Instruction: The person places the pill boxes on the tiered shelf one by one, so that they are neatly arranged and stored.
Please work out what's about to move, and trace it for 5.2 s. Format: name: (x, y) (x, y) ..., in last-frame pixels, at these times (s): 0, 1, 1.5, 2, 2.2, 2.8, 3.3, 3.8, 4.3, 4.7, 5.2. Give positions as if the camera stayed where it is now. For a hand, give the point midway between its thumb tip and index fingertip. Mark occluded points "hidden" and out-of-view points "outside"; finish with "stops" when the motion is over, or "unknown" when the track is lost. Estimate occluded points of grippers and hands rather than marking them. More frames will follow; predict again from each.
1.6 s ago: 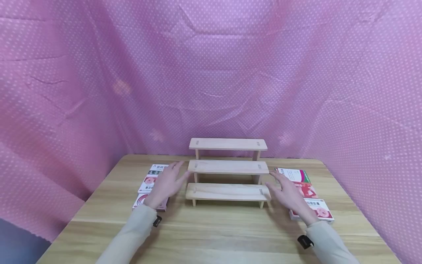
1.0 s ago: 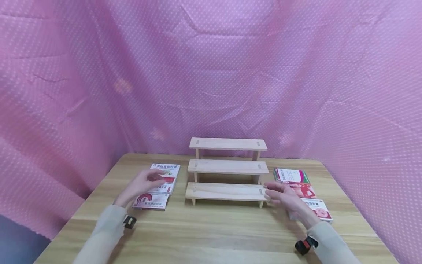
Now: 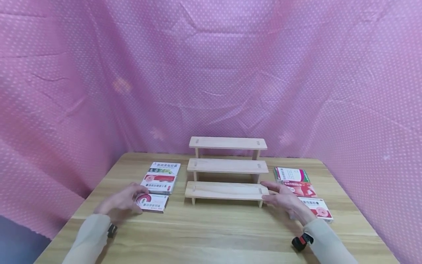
white pill box with maroon arcs: (151, 202) (159, 185) (168, 170) (180, 160) (187, 155) (203, 142) (217, 140) (230, 142) (236, 142) (241, 141) (246, 141)
left hand: (143, 204) (149, 187) (159, 173) (170, 161) (176, 157) (191, 145) (207, 142) (220, 145) (226, 144) (230, 143) (234, 142)

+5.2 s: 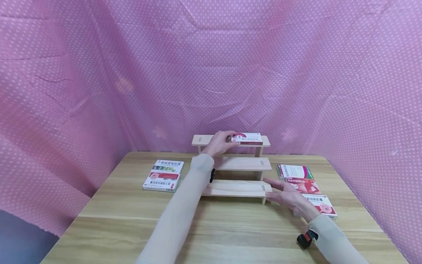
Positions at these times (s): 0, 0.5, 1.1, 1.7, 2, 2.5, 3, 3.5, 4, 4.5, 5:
red and white pill box: (161, 181) (161, 181) (161, 181) (161, 181) (161, 181) (161, 181) (161, 181) (162, 183) (162, 184) (165, 159) (175, 145)
left hand: (235, 139) (236, 139) (234, 138) (215, 139) (198, 144) (175, 160) (163, 174) (157, 182) (154, 184) (156, 165) (166, 151)

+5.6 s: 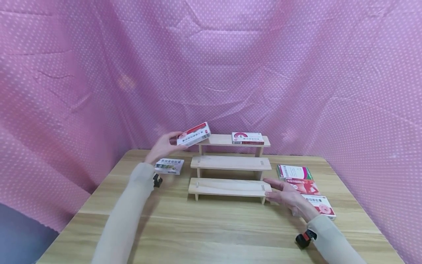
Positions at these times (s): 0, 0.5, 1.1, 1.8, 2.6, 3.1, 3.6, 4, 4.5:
red and white pill box: (194, 135) (209, 135) (213, 136) stops
left hand: (182, 140) (197, 138) (202, 137) (202, 136) (191, 138) (178, 146) (166, 158) (163, 165) (165, 166)

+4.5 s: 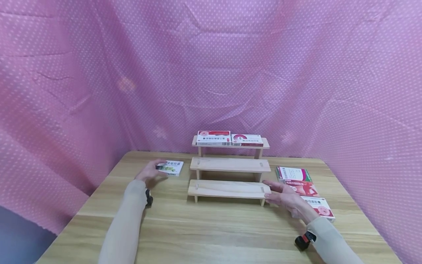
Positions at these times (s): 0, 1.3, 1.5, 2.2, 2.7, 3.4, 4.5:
white pill box with green pictures: (169, 168) (170, 175) (168, 168) (176, 159) (191, 162) (206, 161) (213, 161)
left hand: (164, 168) (161, 178) (159, 172) (164, 165) (178, 166) (193, 164) (200, 160)

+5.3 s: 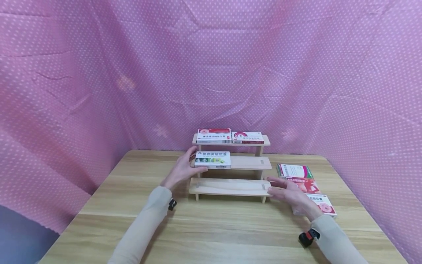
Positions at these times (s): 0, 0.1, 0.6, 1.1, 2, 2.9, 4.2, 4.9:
red and white pill box: (320, 204) (320, 204) (320, 204) (320, 204) (304, 206) (292, 186) (261, 165) (251, 161)
left hand: (200, 157) (198, 157) (190, 170) (189, 180) stops
right hand: (265, 184) (268, 184) (291, 187) (309, 194) (310, 210) (302, 191) (269, 168) (259, 163)

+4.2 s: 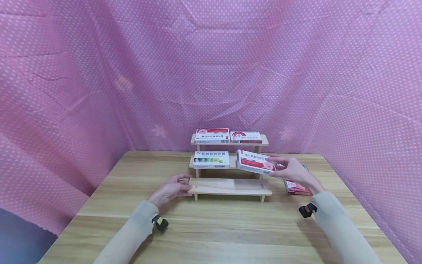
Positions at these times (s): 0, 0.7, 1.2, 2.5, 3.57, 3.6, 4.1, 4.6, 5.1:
red and white pill box: (256, 163) (248, 159) stops
right hand: (265, 166) (255, 161) (255, 159) (272, 163) (294, 179) (294, 180) (297, 188) (299, 192) (296, 189)

